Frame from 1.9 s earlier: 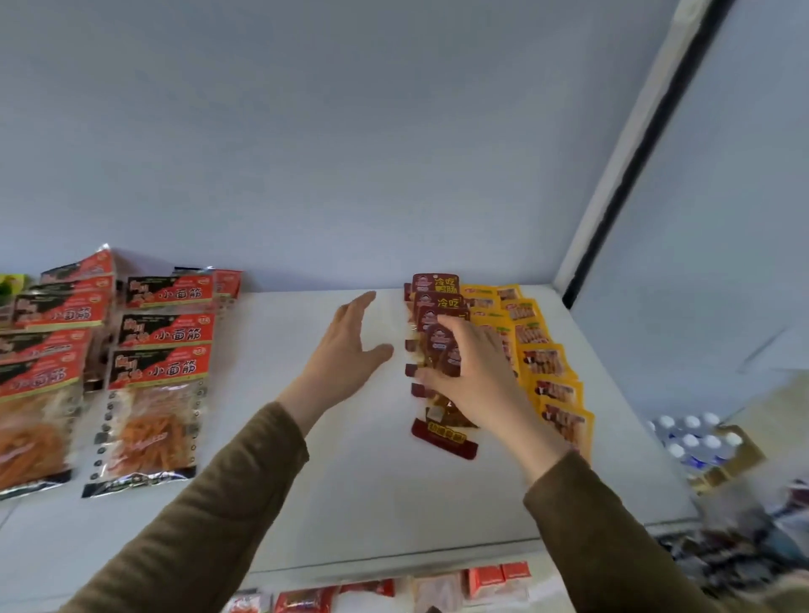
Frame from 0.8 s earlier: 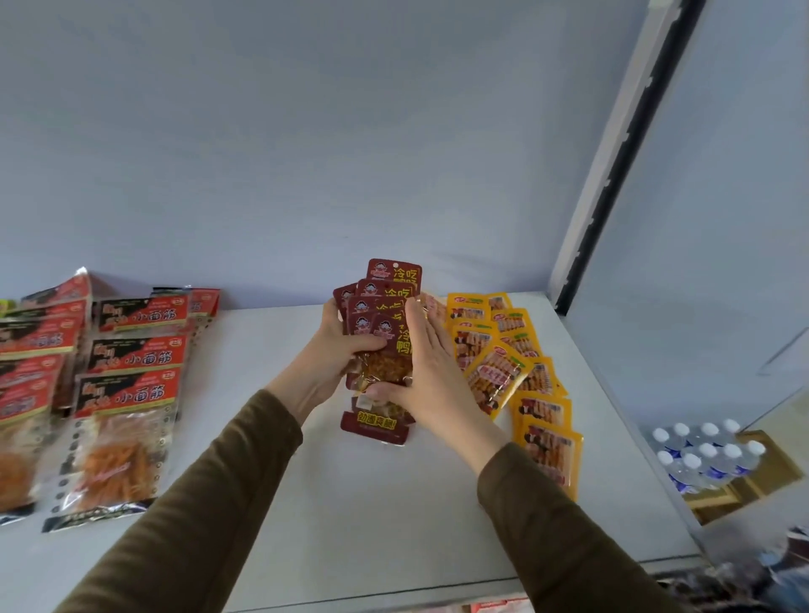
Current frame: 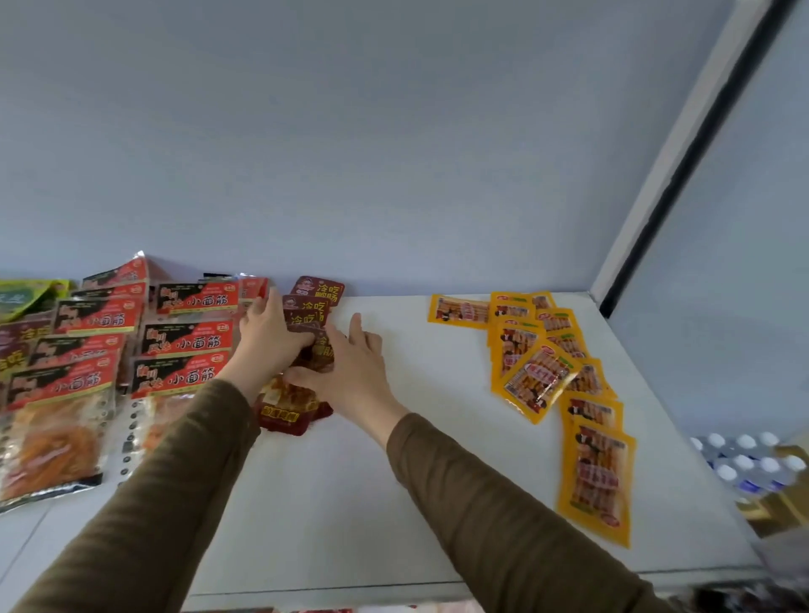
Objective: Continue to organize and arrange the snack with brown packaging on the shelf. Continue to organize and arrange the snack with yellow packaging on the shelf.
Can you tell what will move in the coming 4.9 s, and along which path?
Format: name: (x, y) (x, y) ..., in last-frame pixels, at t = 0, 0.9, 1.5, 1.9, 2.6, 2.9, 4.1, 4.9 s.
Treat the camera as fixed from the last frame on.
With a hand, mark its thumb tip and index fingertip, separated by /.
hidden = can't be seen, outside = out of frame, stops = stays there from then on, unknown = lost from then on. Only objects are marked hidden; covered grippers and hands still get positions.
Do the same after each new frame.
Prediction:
bunch of small yellow snack packets: (521, 350) (511, 347) (502, 339) (486, 341) (380, 342) stops
bunch of small yellow snack packets: (588, 404) (588, 404) (588, 404) (588, 404) (588, 404) (588, 404) (565, 334) (447, 328)
left hand: (310, 333)/(271, 287) (486, 317)/(463, 302) (507, 326)/(491, 301) (500, 348)/(479, 305) (400, 340)/(387, 311) (397, 348)/(353, 286) (562, 305)/(542, 270) (446, 320)/(425, 275)
right hand: (284, 363)/(326, 319) (504, 381)/(532, 328) (481, 372)/(514, 308) (461, 376)/(510, 297) (374, 366)/(408, 300) (370, 366)/(414, 298) (553, 357)/(616, 331) (446, 342)/(479, 303)

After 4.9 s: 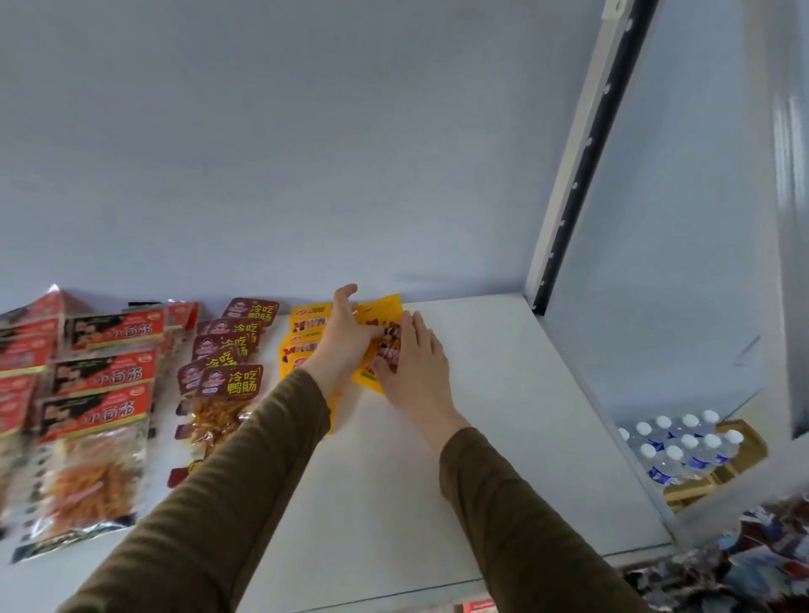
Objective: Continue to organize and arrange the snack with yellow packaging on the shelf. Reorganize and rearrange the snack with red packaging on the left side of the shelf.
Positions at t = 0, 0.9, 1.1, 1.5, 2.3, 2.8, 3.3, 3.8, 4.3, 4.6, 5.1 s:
bunch of small yellow snack packets: (382, 339) (410, 350) (410, 350) (410, 350) hidden hidden hidden hidden hidden hidden hidden
left hand: (379, 331)/(357, 288) (285, 381)/(281, 340) (128, 496)/(127, 441) outside outside outside outside outside outside outside outside
right hand: (378, 353)/(409, 311) (309, 379)/(323, 333) (168, 449)/(175, 403) outside outside outside outside outside outside outside outside

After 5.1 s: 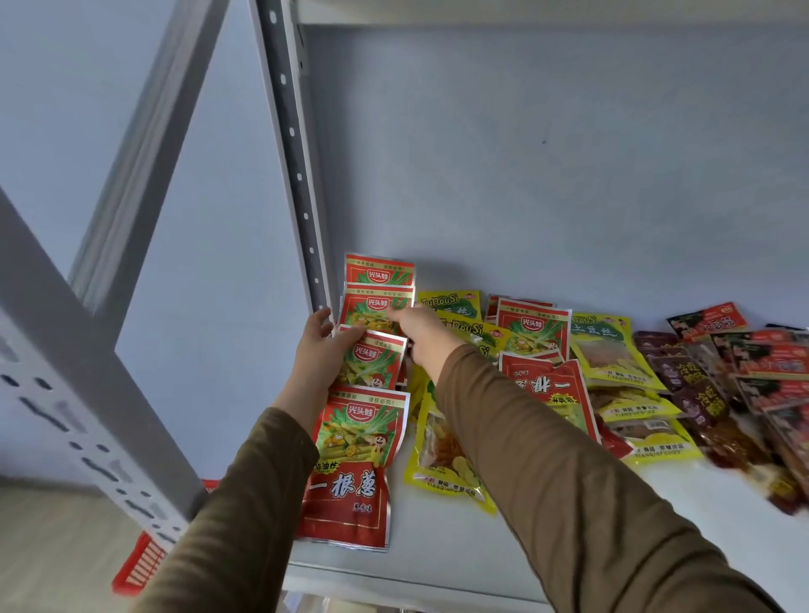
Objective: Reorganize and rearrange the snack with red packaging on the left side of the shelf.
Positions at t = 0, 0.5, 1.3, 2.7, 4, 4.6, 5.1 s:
stack of red and green snack bags: (364, 392) (366, 392) (368, 399) (368, 403) (367, 408) (355, 368) (364, 367)
left hand: (360, 324)/(331, 313) (346, 320)/(355, 338) (352, 308)/(356, 318) (338, 299)/(353, 321) (363, 322)/(342, 291) (386, 445)/(383, 385) (356, 412)/(331, 362)
right hand: (380, 306)/(385, 313) (392, 311)/(393, 310) (389, 314)/(389, 319) (374, 325)/(383, 318) (372, 325)/(378, 316) (375, 315)/(375, 316) (371, 339)/(386, 314)

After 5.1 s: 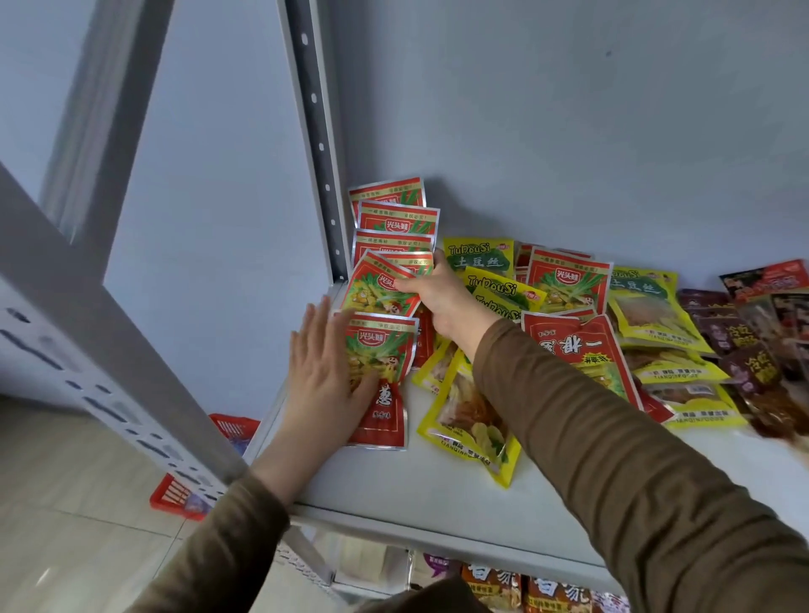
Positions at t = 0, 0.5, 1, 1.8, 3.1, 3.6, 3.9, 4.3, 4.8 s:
stack of red and green snack bags: (383, 316) (384, 321) (380, 324) (388, 336) (378, 336) (380, 337) (381, 341) (383, 336) (382, 344)
left hand: (374, 362)/(349, 309) (384, 348)/(339, 291) (383, 324)/(326, 284) (384, 331)/(341, 293) (346, 310)/(312, 285) (372, 323)/(346, 321) (361, 277)/(323, 279) (359, 252)/(385, 289) (384, 342)/(351, 305)
right hand: (391, 287)/(408, 261) (395, 271)/(401, 270) (422, 256)/(411, 273) (402, 278)/(400, 279) (407, 313)/(433, 266) (388, 316)/(402, 299) (416, 275)/(409, 280) (436, 245)/(395, 270) (408, 301)/(396, 305)

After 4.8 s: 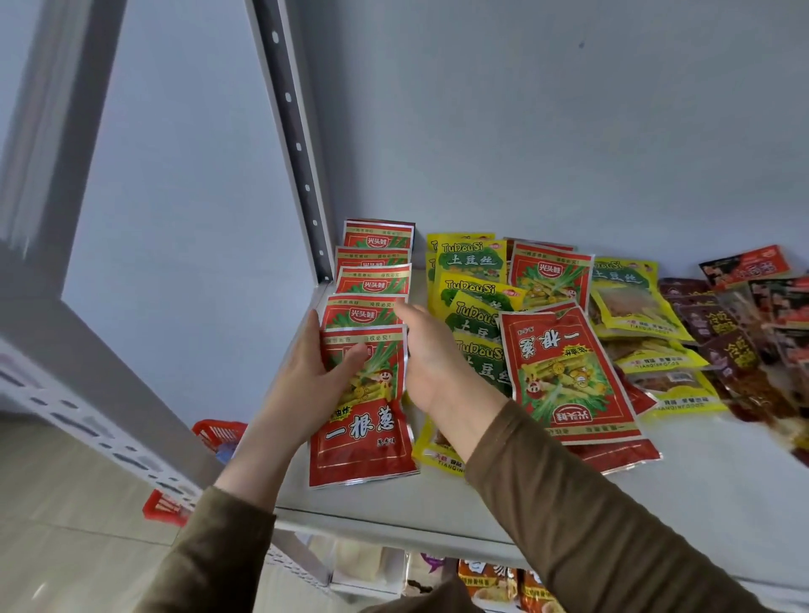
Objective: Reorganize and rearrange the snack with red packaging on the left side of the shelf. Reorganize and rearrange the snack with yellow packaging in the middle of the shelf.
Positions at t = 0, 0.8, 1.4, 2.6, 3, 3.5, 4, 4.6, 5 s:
stack of red and green snack bags: (367, 344) (360, 344) (368, 344) (368, 344) (368, 344) (368, 344) (355, 363) (362, 339) (360, 340)
left hand: (367, 342)/(333, 306) (359, 339)/(304, 290) (510, 369)/(489, 321) (517, 413)/(496, 356) (500, 401)/(487, 349) (377, 362)/(361, 320) (305, 354)/(281, 322) (323, 311)/(299, 292) (312, 367)/(292, 341)
right hand: (391, 300)/(379, 304) (417, 323)/(421, 290) (543, 319)/(540, 303) (496, 297)/(503, 265) (500, 287)/(496, 270) (457, 331)/(448, 311) (384, 419)/(384, 394) (340, 475)/(331, 440) (364, 444)/(357, 395)

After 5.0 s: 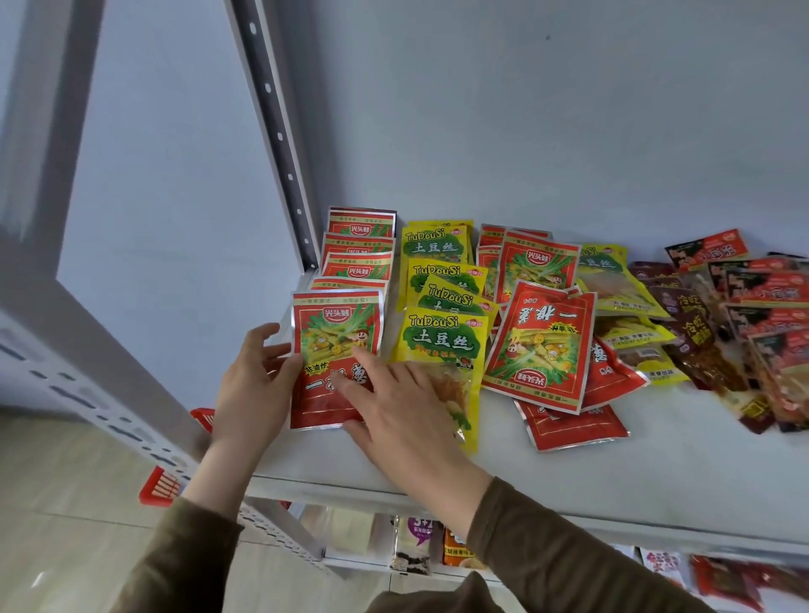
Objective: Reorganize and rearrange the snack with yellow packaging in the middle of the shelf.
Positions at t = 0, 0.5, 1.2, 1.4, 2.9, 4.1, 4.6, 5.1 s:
left hand: (297, 349)/(277, 325) (295, 350)/(290, 328) (331, 327)/(311, 290) (466, 351)/(475, 314) (484, 363)/(463, 305) (486, 370)/(465, 309) (488, 370)/(467, 307) (489, 351)/(450, 288)
right hand: (345, 418)/(339, 373) (336, 425)/(322, 385) (413, 340)/(415, 310) (497, 285)/(493, 269) (428, 242)/(461, 249) (440, 243)/(480, 250) (448, 263)/(453, 257) (456, 276)/(443, 247)

